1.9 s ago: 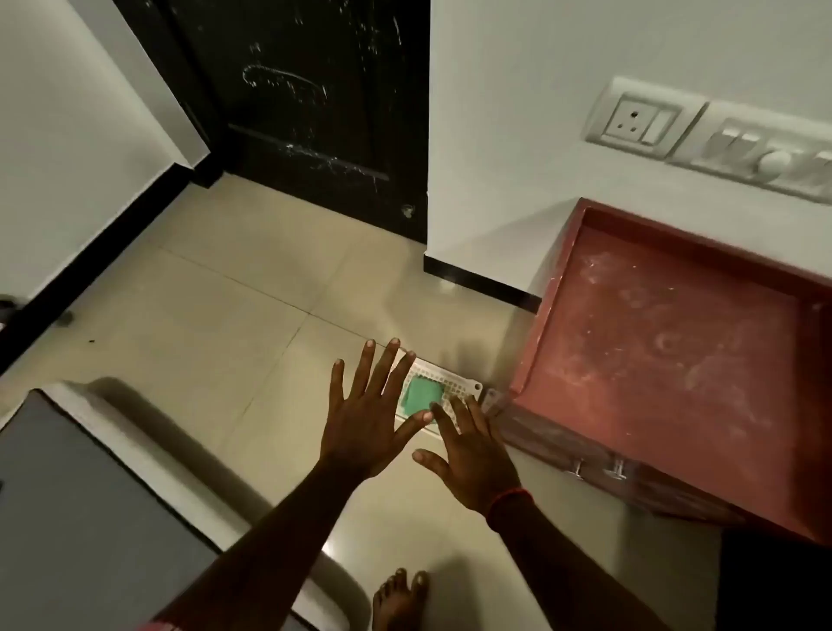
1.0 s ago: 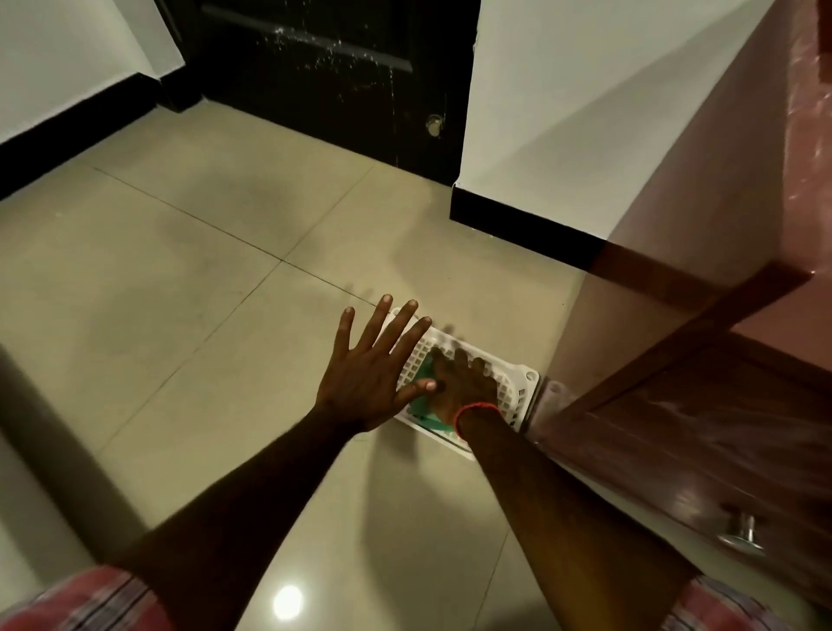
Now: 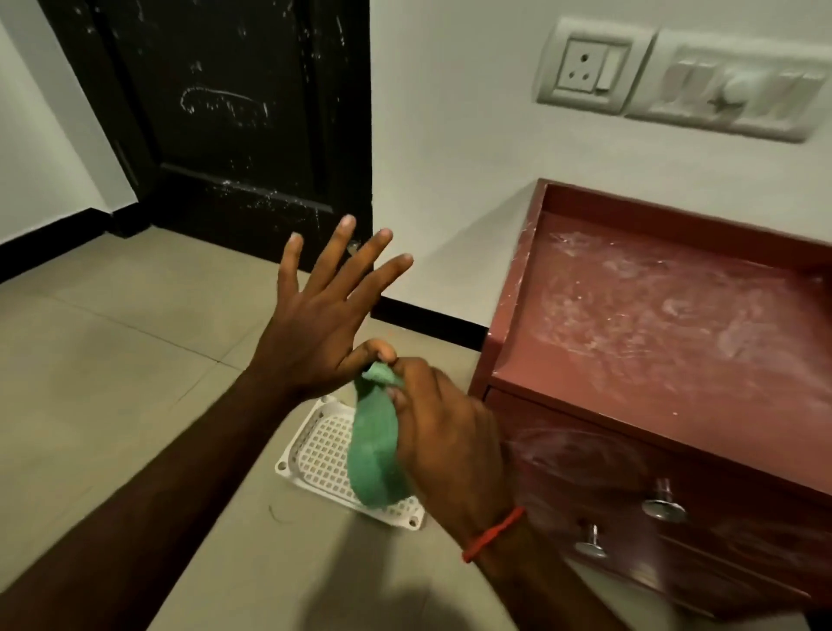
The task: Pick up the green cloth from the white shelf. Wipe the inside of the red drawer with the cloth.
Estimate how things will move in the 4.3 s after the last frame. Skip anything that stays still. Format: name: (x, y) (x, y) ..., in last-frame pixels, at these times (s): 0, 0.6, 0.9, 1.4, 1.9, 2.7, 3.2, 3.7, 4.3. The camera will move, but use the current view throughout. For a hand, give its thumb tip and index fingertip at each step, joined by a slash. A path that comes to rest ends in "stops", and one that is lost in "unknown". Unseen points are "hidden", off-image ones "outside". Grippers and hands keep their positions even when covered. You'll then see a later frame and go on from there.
green cloth: (378, 440) (575, 328) (533, 337) (536, 221) (580, 235) (548, 152) (616, 211) outside (727, 303)
left hand: (402, 340)/(406, 259) (557, 291)/(516, 221) (516, 286)/(501, 298) (487, 258)/(505, 282) (512, 222)/(524, 253) (539, 192)/(521, 238) (537, 192)/(519, 243) (535, 240)/(518, 255) (519, 253)/(512, 262)
right hand: (388, 379)/(393, 375) (576, 248)/(587, 236) (529, 271)/(534, 259) (487, 283)/(483, 284) (512, 236)/(510, 252) (524, 225)/(544, 204) (599, 284)/(587, 283) (785, 236)/(797, 227) (625, 393)/(577, 358)

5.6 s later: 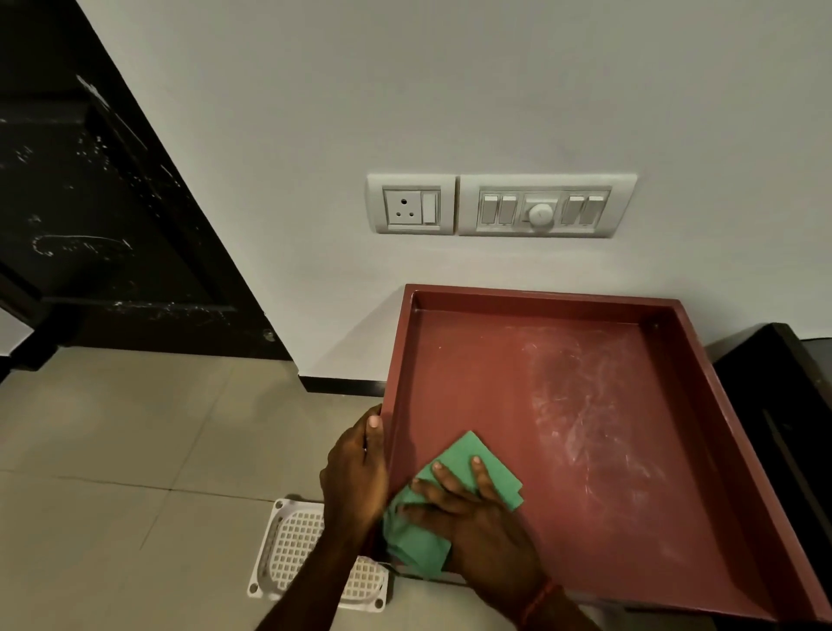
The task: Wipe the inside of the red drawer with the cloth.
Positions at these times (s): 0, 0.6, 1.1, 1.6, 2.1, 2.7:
green cloth: (450, 497) (456, 326) (426, 367) (423, 316) (392, 349) hidden
left hand: (367, 411)/(389, 403) (375, 413)/(389, 405) (380, 410)/(387, 399) (385, 409)/(388, 398) (396, 398)/(391, 399) unknown
right hand: (435, 537)/(404, 516) (438, 343)/(415, 323) (436, 387)/(433, 378) (430, 316)/(425, 316) (401, 341)/(380, 331) unknown

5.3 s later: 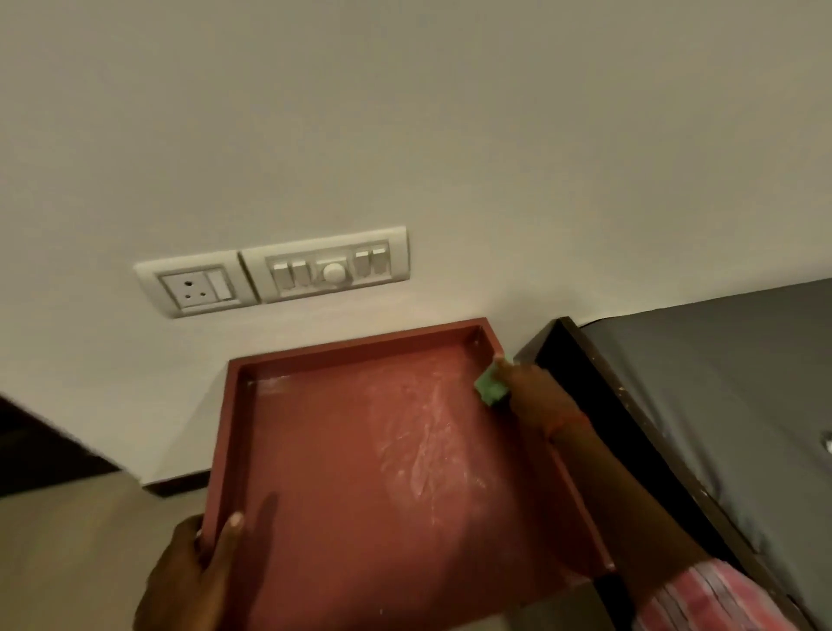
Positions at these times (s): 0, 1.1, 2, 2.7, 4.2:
green cloth: hidden (467, 435) (406, 505) (412, 504) (292, 392)

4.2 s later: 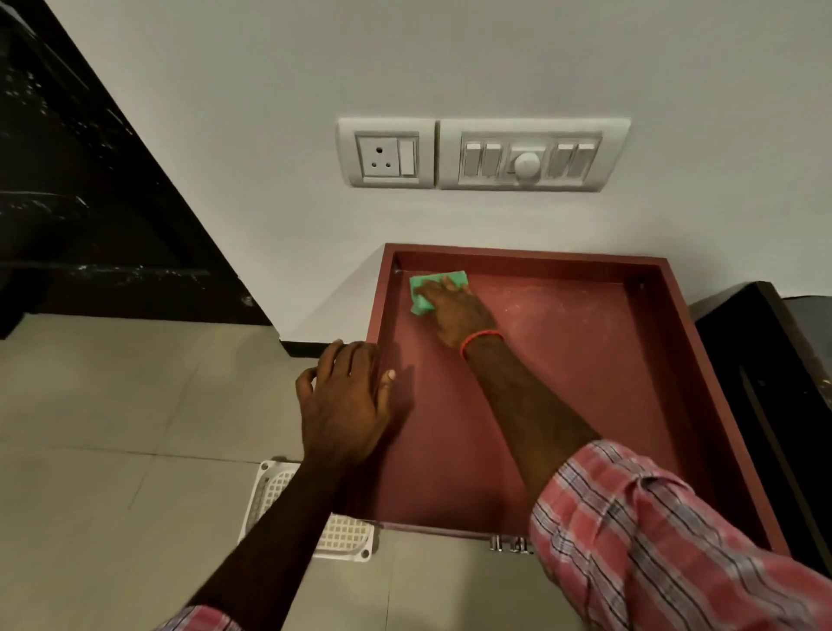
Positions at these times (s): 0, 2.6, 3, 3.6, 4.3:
green cloth: (437, 289) (581, 302) (418, 278) (633, 374) (627, 311)
left hand: (387, 371)/(372, 355) (407, 364)/(388, 362) (403, 371)/(383, 362) (448, 418)/(427, 378) (482, 445)/(445, 403)
right hand: (440, 320)/(424, 288) (522, 325)/(535, 313) (411, 303)/(402, 275) (636, 411)/(619, 364) (624, 352)/(617, 337)

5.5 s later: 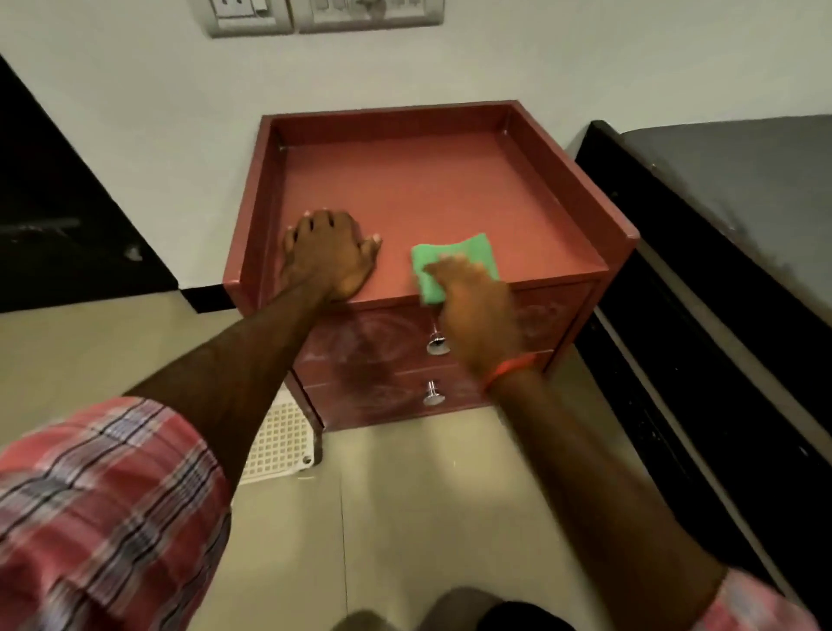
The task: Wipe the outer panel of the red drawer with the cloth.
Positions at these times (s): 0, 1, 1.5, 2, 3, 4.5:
green cloth: (454, 265) (518, 351) (432, 383) (422, 353) (439, 332) (408, 362)
left hand: (374, 239)/(342, 233) (380, 233)/(354, 228) (381, 232)/(354, 223) stops
right hand: (450, 298)/(430, 271) (497, 353)/(531, 343) (430, 416)/(440, 375) (419, 370)/(406, 358) (431, 346)/(426, 346) (394, 386)/(380, 374)

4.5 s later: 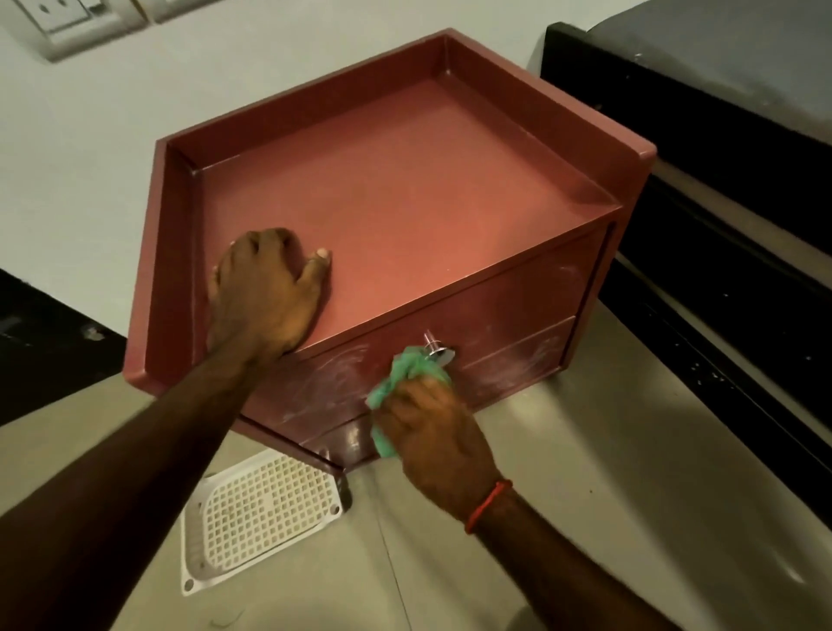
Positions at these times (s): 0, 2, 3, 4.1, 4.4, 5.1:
green cloth: (406, 388) (371, 395) (562, 325) (491, 401) (459, 437) (442, 423)
right hand: (397, 423)/(377, 412) (362, 424)/(375, 369) (543, 374)/(574, 308) (480, 437)/(494, 395) (462, 445)/(456, 417) (451, 477)/(434, 433)

